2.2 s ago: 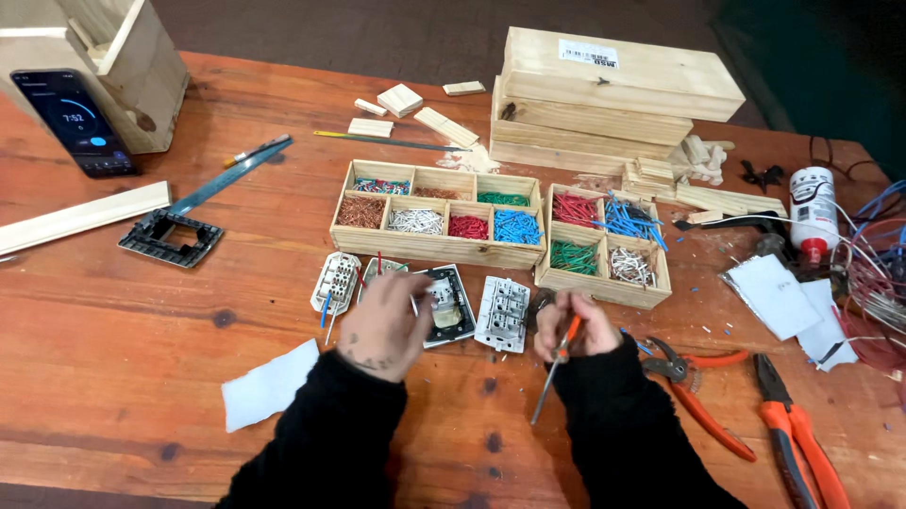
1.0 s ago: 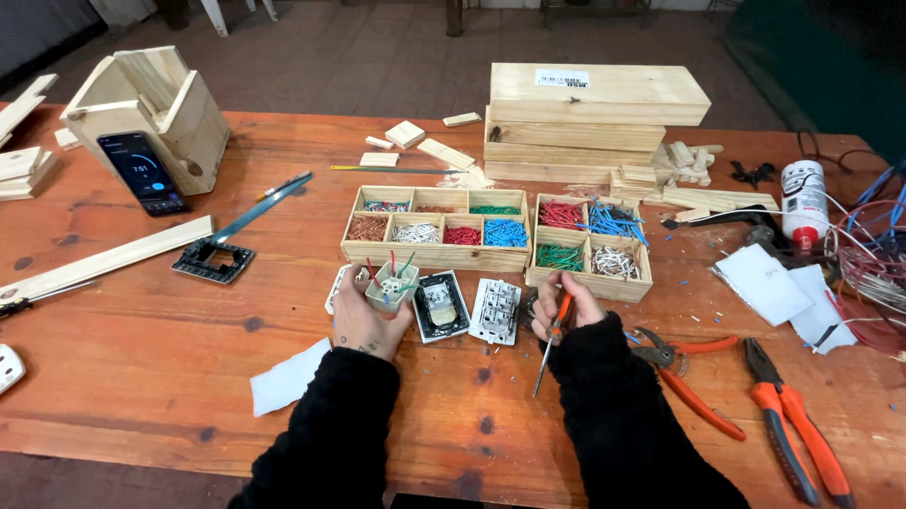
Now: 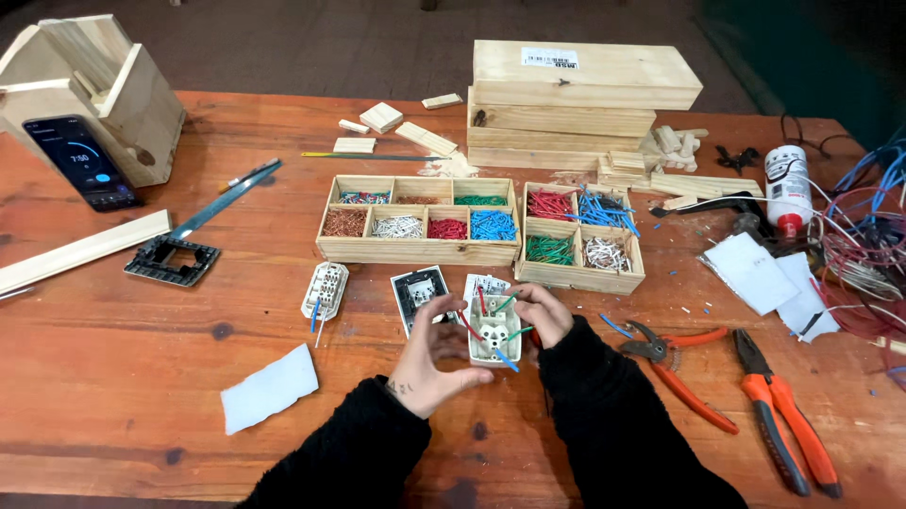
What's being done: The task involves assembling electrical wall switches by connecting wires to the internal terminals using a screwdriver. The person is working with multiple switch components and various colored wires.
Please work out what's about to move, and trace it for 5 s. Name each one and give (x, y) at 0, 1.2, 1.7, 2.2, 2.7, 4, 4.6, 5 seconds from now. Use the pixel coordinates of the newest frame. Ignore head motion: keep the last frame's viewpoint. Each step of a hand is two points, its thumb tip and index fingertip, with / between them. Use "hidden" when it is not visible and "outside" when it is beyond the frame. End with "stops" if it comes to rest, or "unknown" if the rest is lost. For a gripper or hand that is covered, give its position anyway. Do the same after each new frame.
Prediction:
cream plastic socket box: (494, 335) (492, 343) (489, 337) (490, 341) (486, 333) (478, 322) stops
short green wire: (520, 332) (519, 351) (511, 343) (516, 346) (513, 337) (499, 326) hidden hidden
short blue wire: (507, 361) (507, 377) (507, 369) (506, 375) (504, 364) (502, 347) stops
left hand: (492, 374)/(450, 296) (504, 375)/(495, 324) (504, 371)/(485, 323) (502, 370)/(483, 312) (507, 374)/(486, 311) (510, 354)/(479, 297) (507, 347)/(475, 294) (504, 345)/(465, 289)
right hand: (518, 304)/(508, 297) (503, 318)/(498, 316) (495, 312)/(490, 308) (505, 317)/(501, 312) (569, 236)/(568, 234) (468, 300)/(475, 296) (469, 303)/(473, 301) (461, 300)/(462, 297)

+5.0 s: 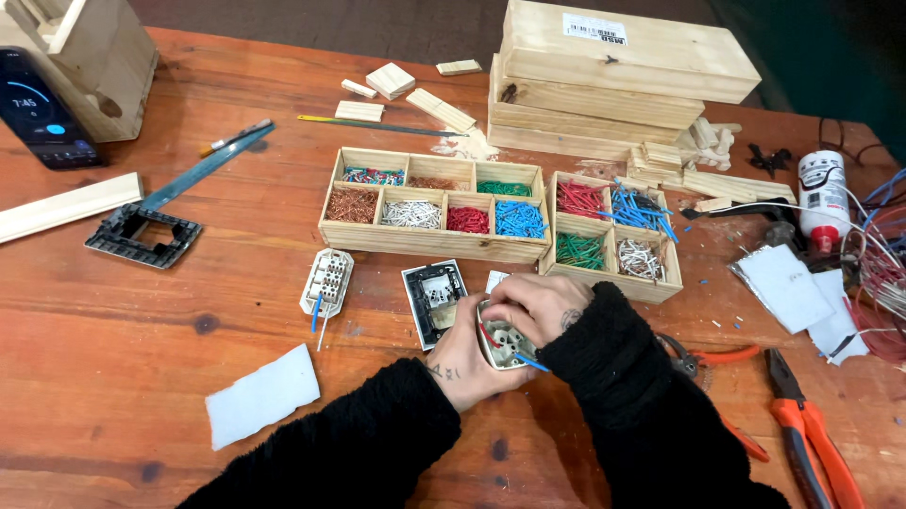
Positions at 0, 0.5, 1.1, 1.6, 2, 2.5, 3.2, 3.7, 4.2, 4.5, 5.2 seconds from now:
orange-handled screwdriver: hidden hidden hidden hidden (648, 274) (611, 320) (544, 311) (526, 302) (534, 307) (531, 318) (529, 326)
cream plastic socket box: (507, 338) (509, 347) (515, 342) (504, 329) (501, 319) (493, 313) (504, 327) (500, 324) (501, 331) stops
short green wire: hidden hidden (542, 342) (530, 328) (528, 321) (519, 312) (531, 327) (521, 327) (529, 332) (527, 332) (524, 339)
short blue wire: (532, 362) (535, 371) (536, 374) (526, 359) (521, 351) (515, 345) (527, 360) (523, 355) (523, 363) stops
left hand: (540, 369)/(491, 298) (539, 377)/(495, 305) (540, 389)/(505, 314) (542, 372)/(502, 293) (533, 364)/(492, 280) (524, 357)/(482, 273) (543, 371)/(501, 288) (522, 365)/(486, 288) (521, 375)/(491, 301) stops
right hand: (487, 311)/(488, 307) (491, 314)/(495, 313) (503, 296)/(514, 305) (602, 190)/(605, 185) (665, 245)/(665, 226) (702, 288)/(673, 277) (549, 303)/(565, 265) (512, 296)/(519, 265) (540, 283)/(525, 270) (540, 286)/(523, 280) (526, 307)/(516, 293)

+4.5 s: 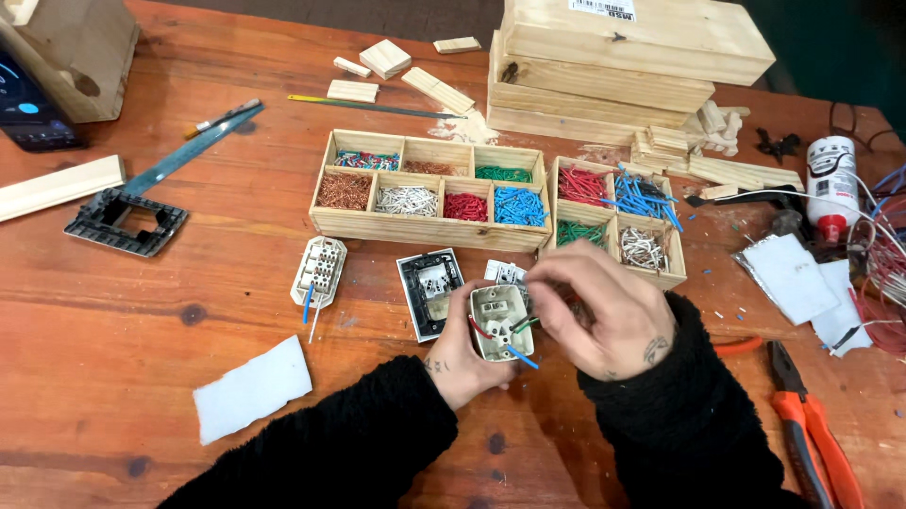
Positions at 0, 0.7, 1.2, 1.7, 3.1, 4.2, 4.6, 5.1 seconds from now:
orange-handled screwdriver: (532, 314) (530, 322) (533, 314) (540, 314) (549, 289) (615, 260) (551, 310) (530, 317)
cream plastic socket box: (501, 322) (502, 326) (499, 322) (501, 325) (484, 300) (497, 309) (497, 309) (499, 320)
short green wire: (527, 324) (523, 331) (525, 324) (521, 329) (509, 306) hidden hidden hidden
short blue wire: (522, 358) (523, 360) (520, 356) (522, 359) (509, 332) (521, 346) (517, 344) (522, 352)
left hand: (522, 369)/(490, 290) (516, 368)/(490, 292) (520, 367)/(492, 286) (521, 363)/(492, 287) (517, 334)/(471, 257) (527, 352)/(487, 261) (526, 352)/(489, 269) (526, 367)/(492, 290)
right hand: (543, 280)/(524, 273) (527, 302)/(517, 287) (540, 287)/(522, 272) (533, 306)/(520, 287) (517, 298)/(522, 286) (620, 261)/(613, 248) (577, 296)/(565, 280) (522, 300)/(521, 285)

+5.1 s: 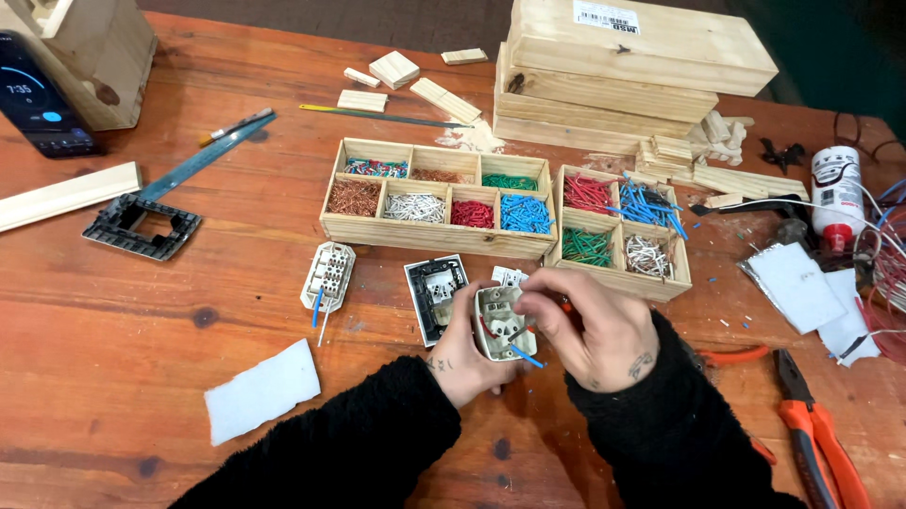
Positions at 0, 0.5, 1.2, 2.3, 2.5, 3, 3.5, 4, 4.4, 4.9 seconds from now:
orange-handled screwdriver: (535, 320) (534, 325) (538, 324) (541, 325) (535, 330) (542, 327) (536, 336) (534, 338) (536, 327) (545, 321)
right hand: (527, 303)/(526, 289) (543, 299)/(523, 292) (538, 302)/(518, 288) (549, 332)/(532, 304) (541, 301)/(550, 274) (546, 299)/(562, 279) (550, 321)/(530, 303) (543, 305)/(523, 293) (538, 303)/(541, 273) (532, 314)/(529, 277)

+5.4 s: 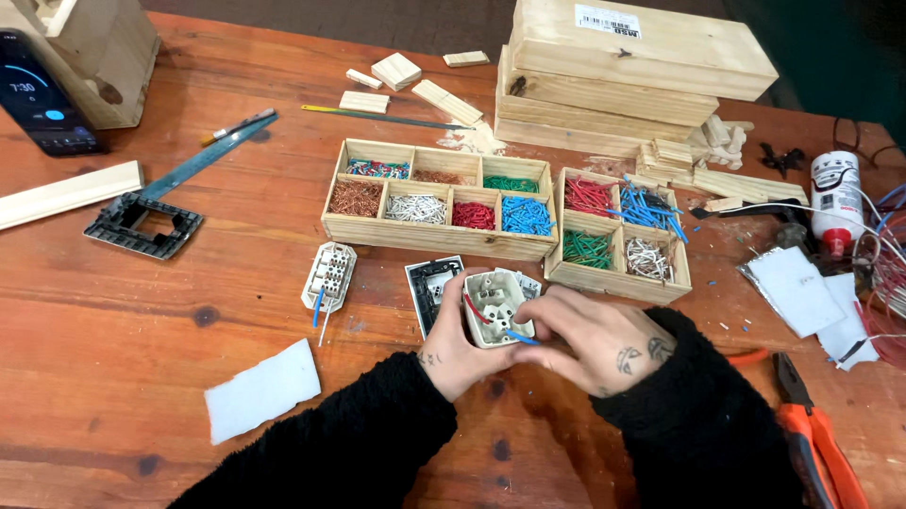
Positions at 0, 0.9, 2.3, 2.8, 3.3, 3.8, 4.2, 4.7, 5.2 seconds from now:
orange-handled screwdriver: hidden hidden (618, 265) (561, 306) (550, 307) (543, 321) (548, 323) (542, 321) (542, 319)
cream plastic socket box: (497, 308) (490, 299) (506, 316) (509, 321) (506, 320) (504, 326) (510, 334) stops
short blue wire: (521, 338) (589, 263) (597, 254) stops
left hand: (528, 349)/(485, 270) (518, 336)/(471, 264) (533, 367)/(501, 279) (535, 372)/(502, 281) (536, 365)/(497, 281) (532, 365)/(498, 288) (535, 379)/(508, 299) stops
right hand: (519, 362)/(516, 318) (593, 280)/(592, 256) (637, 244)/(641, 237) (590, 304)/(591, 285) (563, 298)/(570, 275) (546, 306)/(537, 292) (556, 301)/(535, 291) (550, 308)/(540, 289) (546, 315)/(549, 281)

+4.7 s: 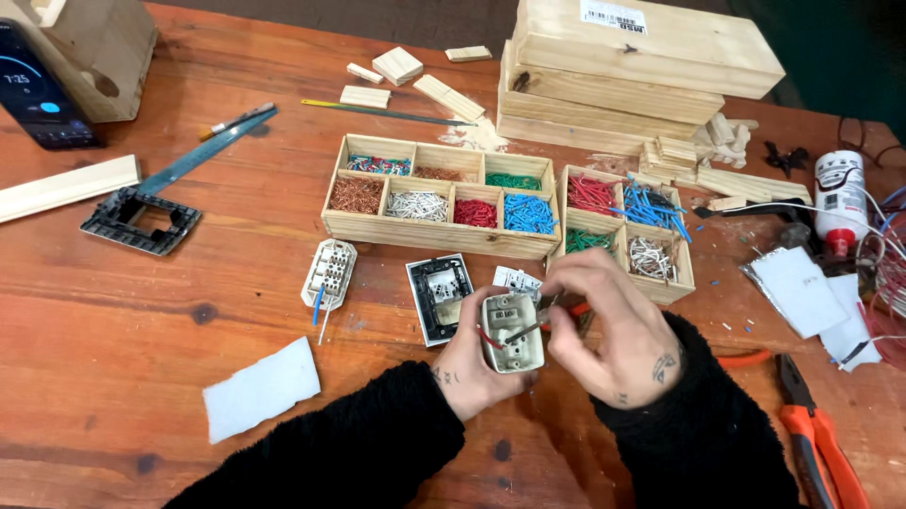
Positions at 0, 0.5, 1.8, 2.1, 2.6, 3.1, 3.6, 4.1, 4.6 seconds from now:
right hand: (555, 308)/(545, 289) (550, 314)/(553, 281) (564, 298)/(543, 280) (555, 305)/(545, 295) (561, 298)/(551, 283) (552, 318)/(544, 309) (570, 324)/(538, 285) (568, 302)/(540, 289) (559, 315)/(546, 304)

